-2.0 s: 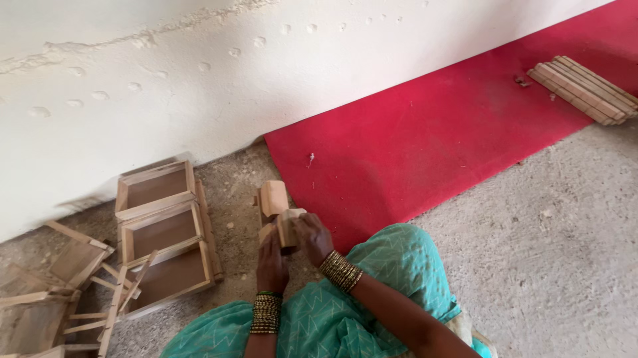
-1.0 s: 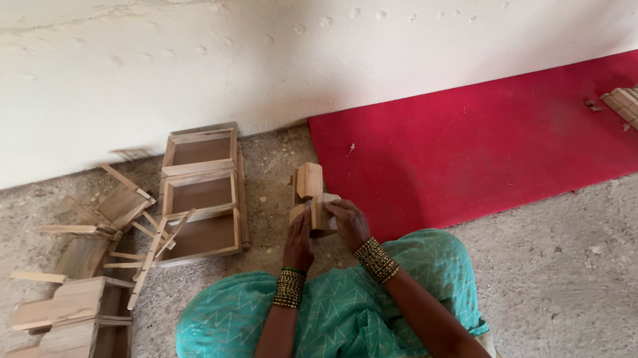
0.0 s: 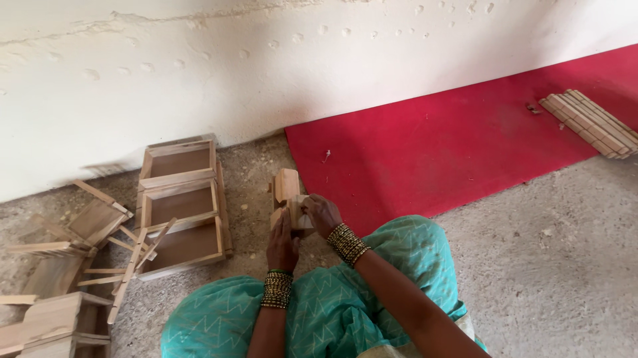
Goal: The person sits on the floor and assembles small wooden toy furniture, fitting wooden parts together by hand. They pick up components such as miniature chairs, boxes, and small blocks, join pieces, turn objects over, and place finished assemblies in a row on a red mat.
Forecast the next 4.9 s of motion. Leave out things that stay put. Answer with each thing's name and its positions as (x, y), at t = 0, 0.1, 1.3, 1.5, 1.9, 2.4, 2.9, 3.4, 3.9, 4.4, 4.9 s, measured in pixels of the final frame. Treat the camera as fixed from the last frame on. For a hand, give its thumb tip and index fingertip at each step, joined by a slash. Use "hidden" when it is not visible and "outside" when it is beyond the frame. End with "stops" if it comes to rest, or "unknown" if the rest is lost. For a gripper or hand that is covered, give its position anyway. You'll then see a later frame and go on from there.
wooden toy truck body: (290, 204) (290, 203) (277, 207) (277, 207) (277, 207) (280, 202) (284, 193) (298, 213) (305, 216) (304, 219) (293, 226)
left hand: (296, 238)/(285, 211) (292, 233)/(283, 210) (271, 234)/(263, 221) (271, 235)/(263, 222) (271, 233)/(264, 222) (287, 233)/(261, 211) (296, 212)/(266, 194) (293, 255)/(269, 221) (281, 252)/(280, 227) (282, 254)/(278, 226) (277, 235)/(244, 235)
right hand: (306, 208)/(306, 206) (304, 208)/(306, 208) (289, 211)/(275, 209) (282, 219)/(279, 213) (281, 207)/(281, 208) (283, 231)/(280, 226) (298, 211)/(301, 209) (329, 193)/(329, 190) (338, 189)/(336, 186) (334, 194)/(333, 193) (332, 200)/(330, 197)

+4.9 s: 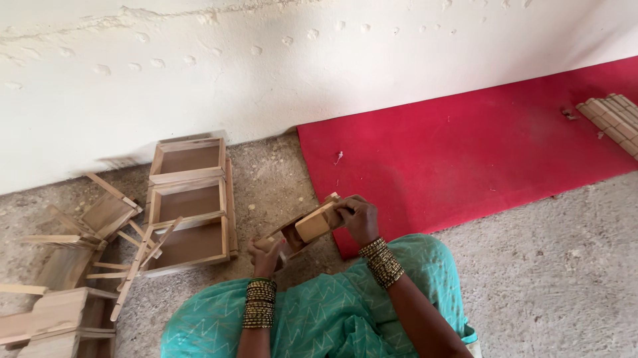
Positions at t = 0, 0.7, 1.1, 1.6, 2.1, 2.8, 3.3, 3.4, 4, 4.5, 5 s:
wooden toy truck body: (299, 232) (297, 222) (296, 221) (299, 222) (305, 223) (307, 225) (298, 218) (302, 226) (297, 225) (314, 221) (337, 196)
left hand: (283, 239)/(250, 236) (295, 244)/(265, 227) (300, 246)/(261, 221) (301, 248)/(272, 224) (316, 252)/(292, 228) (325, 259)/(303, 235) (298, 241)/(267, 219) (296, 242)/(273, 218) (285, 242)/(260, 224) (316, 255)/(291, 218) (317, 251)/(311, 225)
right hand: (340, 208)/(338, 205) (340, 220)/(339, 220) (323, 224)/(323, 224) (331, 219)/(333, 222) (329, 203)/(327, 198) (332, 206)/(332, 201) (325, 217)/(324, 215) (322, 225)/(317, 220) (309, 236)/(303, 238) (333, 215)/(329, 220) (361, 182)/(355, 184)

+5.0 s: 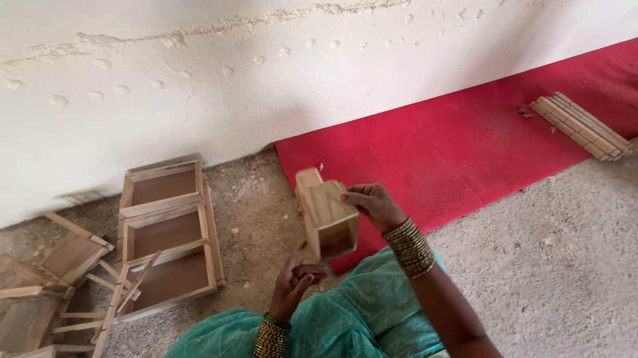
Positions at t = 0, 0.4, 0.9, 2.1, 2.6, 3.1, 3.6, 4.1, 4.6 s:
wooden toy truck body: (326, 214) (356, 178) (391, 191) stops
wooden toy cart with rails and T-shaped handle: (25, 319) (25, 319) (25, 319) outside (36, 282) (294, 217) (277, 224) stops
left hand: (311, 272)/(301, 244) (314, 273)/(310, 248) (298, 259)/(295, 243) outside (28, 323)/(10, 309) (221, 264)/(220, 248) (217, 270)/(208, 260) (205, 258)/(207, 258) (201, 258)/(202, 260)
right hand: (348, 196)/(341, 198) (369, 172)/(365, 172) (414, 181)/(411, 182) (354, 201)/(352, 195) (349, 205)/(347, 199) (337, 213)/(336, 206) (285, 205)/(284, 203) (291, 217)/(288, 219) (300, 232)/(298, 229)

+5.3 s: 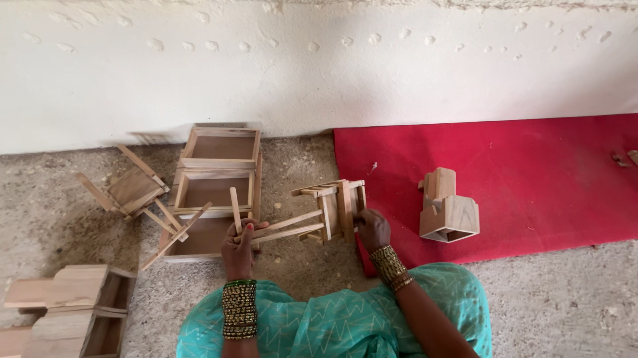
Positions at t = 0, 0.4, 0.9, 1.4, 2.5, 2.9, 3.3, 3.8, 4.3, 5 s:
wooden toy cart with rails and T-shaped handle: (327, 211) (338, 222) (339, 227) (350, 231) (317, 235) (313, 233) (323, 235) (322, 238) (326, 237) (356, 252)
left hand: (248, 223)/(253, 223) (254, 229)/(256, 222) (258, 231)/(259, 222) (264, 239)/(266, 233) (231, 234)/(221, 212) (240, 236)/(232, 211) (241, 237)/(242, 209) (258, 243)/(256, 217) (295, 240)/(279, 213) (370, 224)/(371, 219)
right hand: (358, 215)/(357, 218) (384, 212)/(383, 211) (355, 219)/(355, 223) (386, 205)/(384, 204) (369, 212)/(366, 210) (321, 208)/(321, 205) (349, 226)/(348, 225) (323, 226)/(324, 224) (323, 228)/(321, 226) (412, 209)/(411, 205)

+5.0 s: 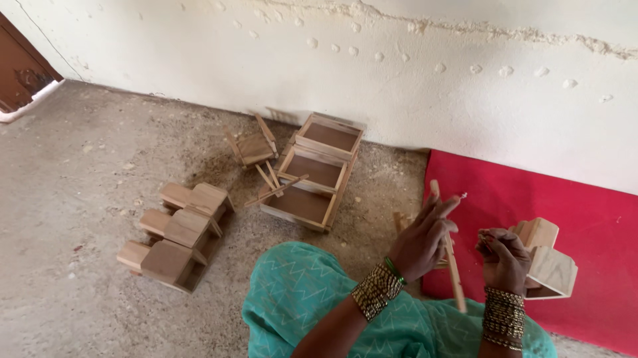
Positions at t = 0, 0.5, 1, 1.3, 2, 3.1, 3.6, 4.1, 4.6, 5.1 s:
left hand: (448, 229)/(451, 224) (452, 230)/(455, 216) (450, 219)/(451, 187) (436, 202)/(436, 171) (432, 217)/(435, 179) (438, 254)/(424, 188) (437, 245)/(427, 198) (441, 233)/(432, 190) (444, 227)/(438, 185) (446, 225)/(439, 185)
right hand: (495, 240)/(495, 235) (461, 234)/(459, 226) (443, 228)/(447, 222) (438, 238)/(439, 228) (449, 204)/(447, 196) (432, 209)/(433, 208) (453, 195)/(450, 190) (441, 218)/(439, 210) (446, 243)/(440, 236) (446, 248)/(436, 241)

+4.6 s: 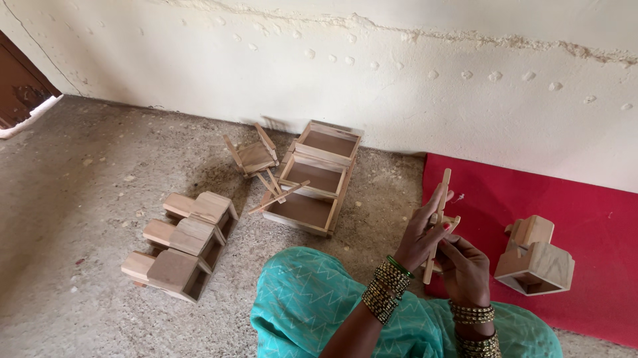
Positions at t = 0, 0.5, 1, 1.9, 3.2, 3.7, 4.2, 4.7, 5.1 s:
wooden toy cart with rails and T-shaped handle: (435, 242) (434, 243) (431, 243) (449, 250) (581, 182) (604, 222) (599, 234) (590, 229) (590, 229)
left hand: (447, 223)/(439, 184) (449, 222)/(440, 184) (446, 212)/(431, 176) (456, 245)/(453, 213) (351, 222)/(347, 216) (349, 224)/(349, 212) (348, 240)/(345, 227) (297, 211)/(285, 194) (289, 201)/(278, 188)
right hand: (449, 241)/(442, 234) (449, 246)/(439, 239) (457, 247)/(444, 241) (466, 233)/(458, 233) outside (602, 270)/(609, 276) (595, 303)/(594, 304) (584, 238)/(583, 238) (457, 239)/(460, 239)

